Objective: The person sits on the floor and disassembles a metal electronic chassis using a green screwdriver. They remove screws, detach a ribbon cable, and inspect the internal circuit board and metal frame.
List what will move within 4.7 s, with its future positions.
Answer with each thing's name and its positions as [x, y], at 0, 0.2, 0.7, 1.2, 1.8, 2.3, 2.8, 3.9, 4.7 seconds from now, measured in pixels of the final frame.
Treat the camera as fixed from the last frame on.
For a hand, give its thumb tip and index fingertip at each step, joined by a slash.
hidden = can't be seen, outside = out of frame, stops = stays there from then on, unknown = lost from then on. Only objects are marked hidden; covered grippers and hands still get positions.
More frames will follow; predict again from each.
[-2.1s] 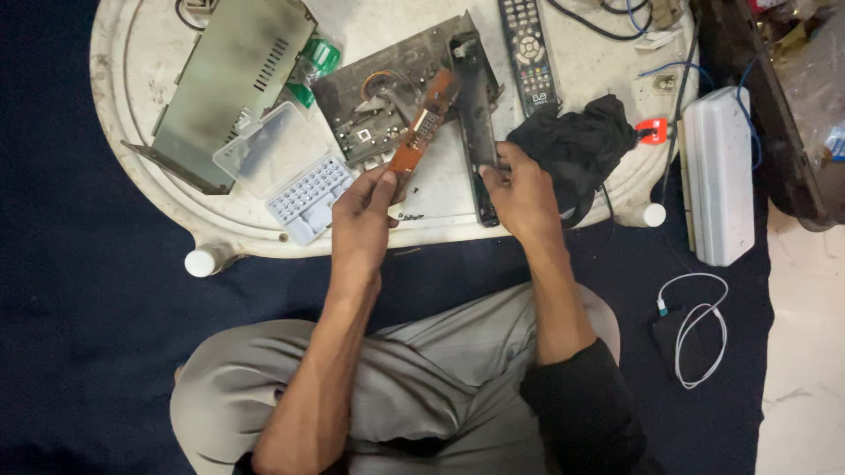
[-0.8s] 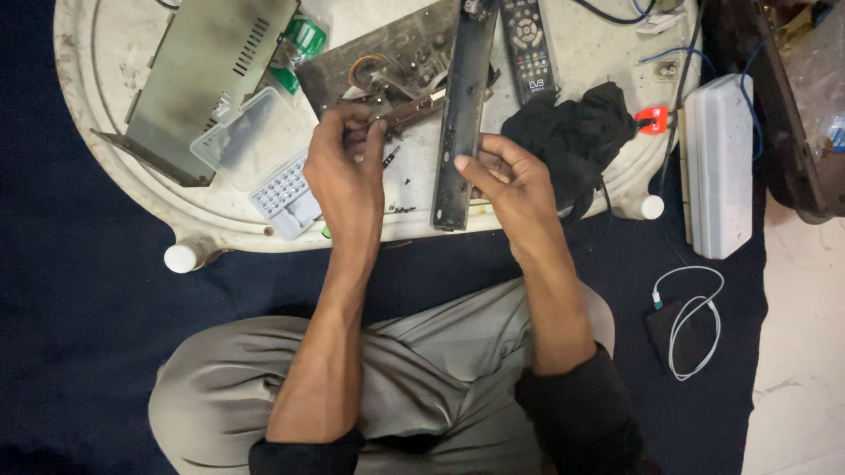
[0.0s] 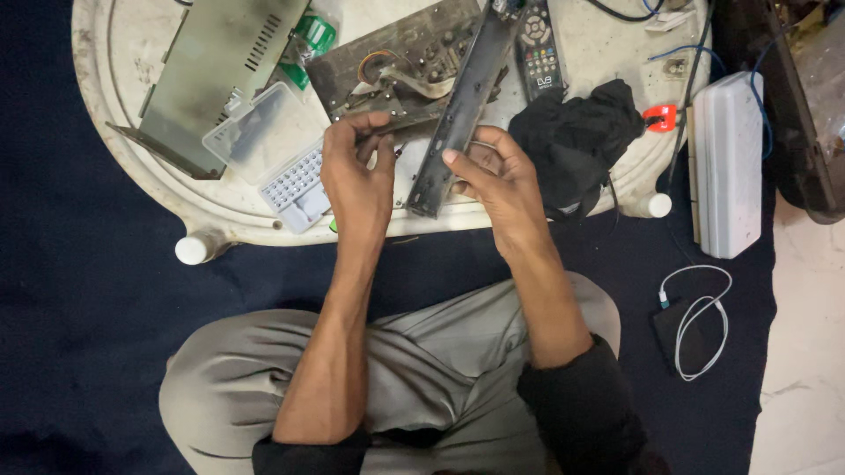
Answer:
long black plastic front panel: [462, 106] [464, 103] [463, 105] [474, 99] [505, 91] [509, 93] [502, 98] [492, 96] [495, 97]
left hand: [387, 140]/[378, 120] [377, 125]/[372, 113] [394, 163]/[395, 126] [411, 152]/[407, 138] [415, 186]/[424, 165] [411, 181]/[423, 166] [415, 195]/[425, 174] [418, 188]/[429, 180] [421, 182]/[434, 180]
right hand: [442, 145]/[452, 126] [446, 145]/[458, 125] [446, 146]/[458, 125] [458, 153]/[470, 134] [480, 158]/[499, 101] [477, 163]/[503, 102] [466, 170]/[497, 103] [455, 171]/[488, 120] [470, 163]/[492, 106]

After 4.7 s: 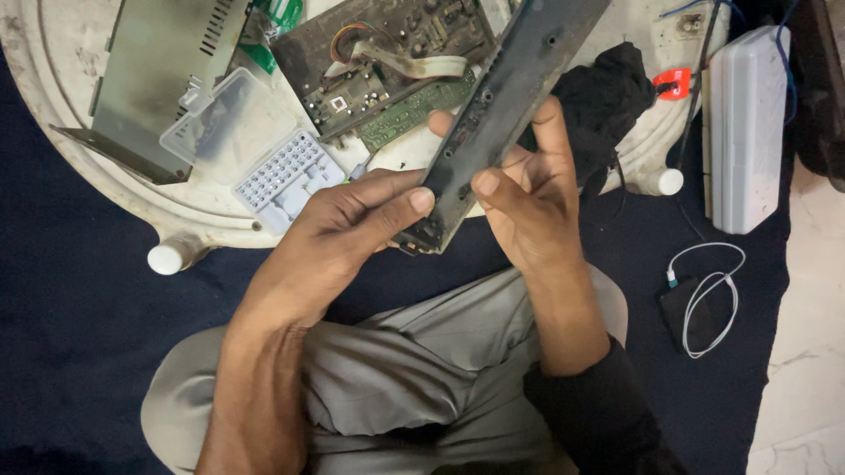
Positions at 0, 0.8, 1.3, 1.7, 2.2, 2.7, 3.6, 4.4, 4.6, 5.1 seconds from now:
long black plastic front panel: [508, 92] [491, 91] [462, 96] [454, 83] [454, 80] [456, 80] [459, 98] [461, 108] [461, 109] [468, 109]
left hand: [421, 201]/[436, 189] [430, 208]/[441, 188] [402, 153]/[403, 105] [399, 132]/[415, 83] [388, 119]/[421, 85] [386, 123]/[422, 79] [432, 143]/[413, 99] [404, 137]/[421, 103] [409, 138]/[420, 103] [414, 142]/[418, 103]
right hand: [479, 175]/[505, 101] [518, 144]/[483, 90] [487, 148]/[450, 117] [474, 149]/[458, 121] [477, 140]/[454, 128] [485, 135]/[454, 122] [481, 158]/[446, 122] [489, 164]/[463, 115] [487, 165]/[462, 117] [490, 167]/[462, 128]

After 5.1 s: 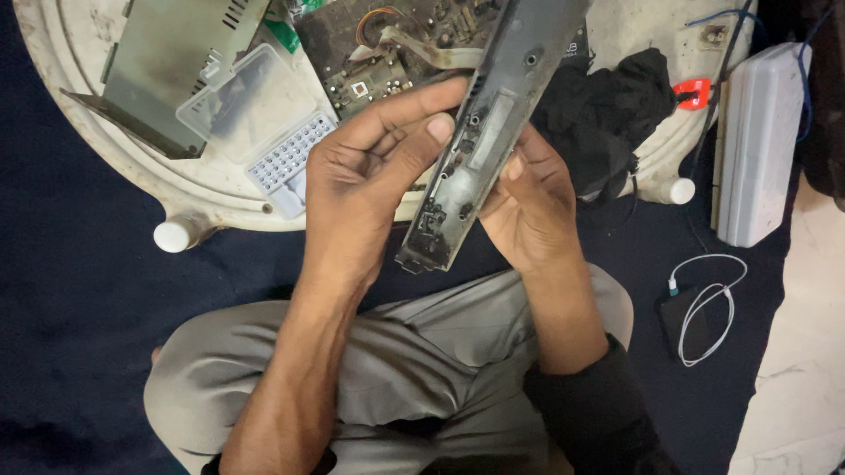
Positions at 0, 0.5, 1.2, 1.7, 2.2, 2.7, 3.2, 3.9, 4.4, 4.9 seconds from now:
long black plastic front panel: [499, 100] [507, 96] [507, 98] [505, 93] [530, 78] [548, 67] [551, 69] stops
left hand: [443, 129]/[450, 89] [445, 132]/[453, 89] [457, 146]/[450, 100] [440, 133]/[451, 91] [442, 164]/[465, 97] [445, 190]/[469, 98] [440, 188]/[467, 101] [446, 188]/[472, 97] [432, 175]/[465, 106] [439, 179]/[455, 119]
right hand: [514, 161]/[486, 120] [515, 161]/[495, 111] [503, 163]/[483, 112] [504, 158]/[490, 99] [531, 140]/[514, 92] [540, 137]/[522, 94] [539, 138]/[528, 87] [539, 136]/[533, 85] [545, 131]/[537, 92] [543, 134]/[538, 82]

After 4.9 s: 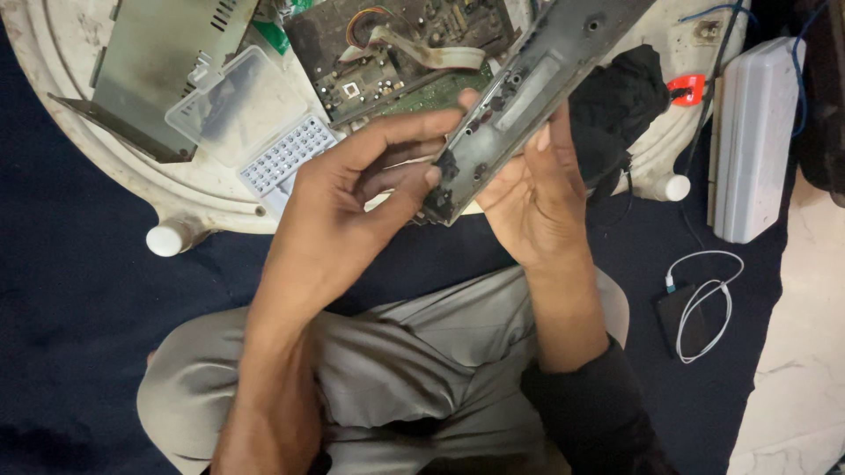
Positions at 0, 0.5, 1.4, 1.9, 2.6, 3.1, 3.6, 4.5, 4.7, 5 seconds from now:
long black plastic front panel: [548, 63] [541, 60] [549, 54] [562, 57] [565, 61] [562, 62] [563, 60] [562, 60] stops
left hand: [432, 180]/[448, 119] [442, 166]/[433, 123] [437, 176]/[437, 121] [440, 164]/[442, 109] [426, 170]/[446, 100] [424, 165]/[434, 99] [430, 165]/[440, 103] [443, 168]/[441, 111] [441, 163]/[436, 116] [435, 169]/[435, 112]

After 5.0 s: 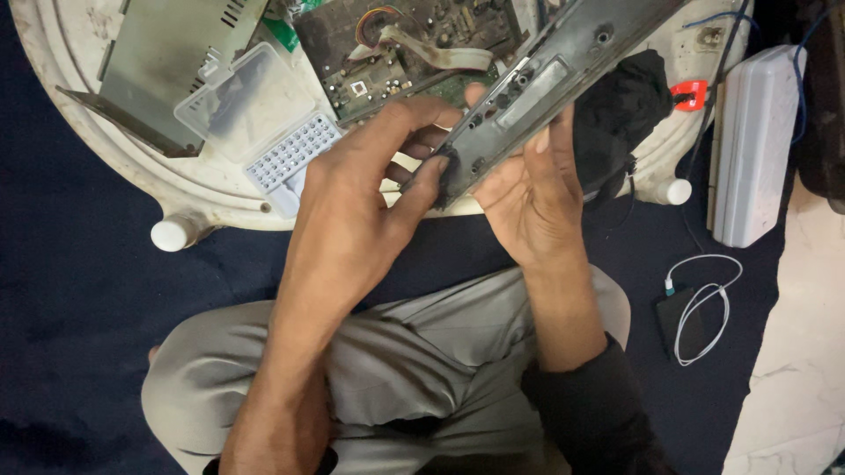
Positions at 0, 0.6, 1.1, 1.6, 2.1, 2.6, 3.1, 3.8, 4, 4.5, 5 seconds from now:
long black plastic front panel: [565, 61] [568, 62] [575, 54] [558, 54] [551, 57] [493, 65] [480, 93] [532, 119] [529, 119] [545, 102] [545, 102]
narrow orange and green display circuit board: [445, 90] [445, 90] [445, 90] [445, 90] [445, 90] [445, 90] [445, 90] [445, 90] [445, 90] [444, 100] [464, 89]
left hand: [443, 169]/[445, 113] [435, 167]/[447, 105] [428, 176]/[457, 102] [451, 178]/[455, 107] [452, 171]/[455, 104] [437, 182]/[425, 126] [438, 180]/[430, 154] [476, 187]/[487, 158] [476, 180]/[485, 152] [413, 137]/[398, 86] [433, 134]/[420, 95]
right hand: [539, 134]/[540, 77] [541, 135]/[545, 73] [550, 122]/[545, 73] [540, 124]/[536, 75] [537, 123]/[528, 67] [505, 128]/[491, 75] [482, 148]/[466, 117] [521, 155]/[512, 141] [539, 153]/[545, 128] [447, 127]/[462, 99] [462, 103]/[462, 108]

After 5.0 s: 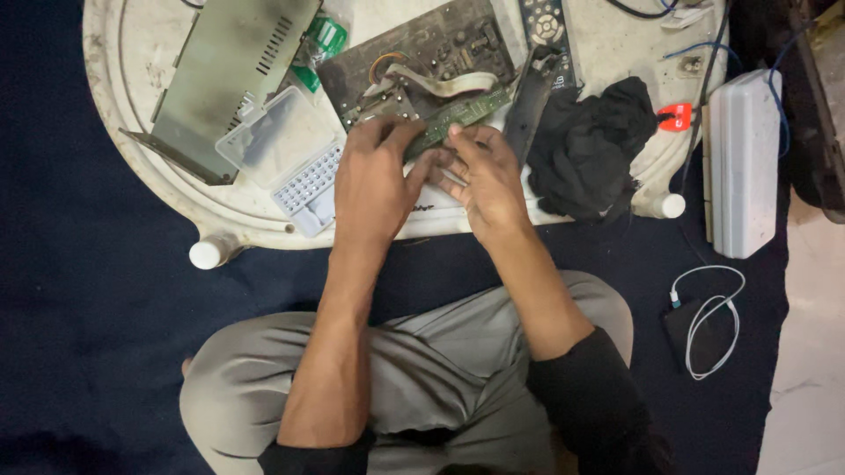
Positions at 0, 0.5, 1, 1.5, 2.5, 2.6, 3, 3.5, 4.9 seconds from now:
narrow orange and green display circuit board: [457, 117] [453, 101] [444, 75] [412, 91] [388, 77] [381, 63] [351, 71] [343, 92] [335, 98]
metal chassis base with main circuit board: [416, 71] [416, 71] [416, 71] [416, 71] [420, 65] [427, 62] [465, 98] [449, 109] [462, 98]
left hand: [431, 155]/[418, 123] [416, 139]/[416, 115] [415, 142]/[427, 131] [405, 133]/[408, 125] [375, 113]/[375, 107] [372, 112]/[374, 104] [344, 116]/[348, 105] [384, 161]/[372, 139] [385, 165]/[367, 138]
right hand: [456, 130]/[458, 134] [471, 118]/[458, 110] [444, 107]/[436, 91] [438, 119]/[430, 97] [437, 100]/[459, 84] [447, 93]/[475, 79] [516, 92]/[536, 56] [515, 107]/[523, 59] [535, 109]/[529, 58]

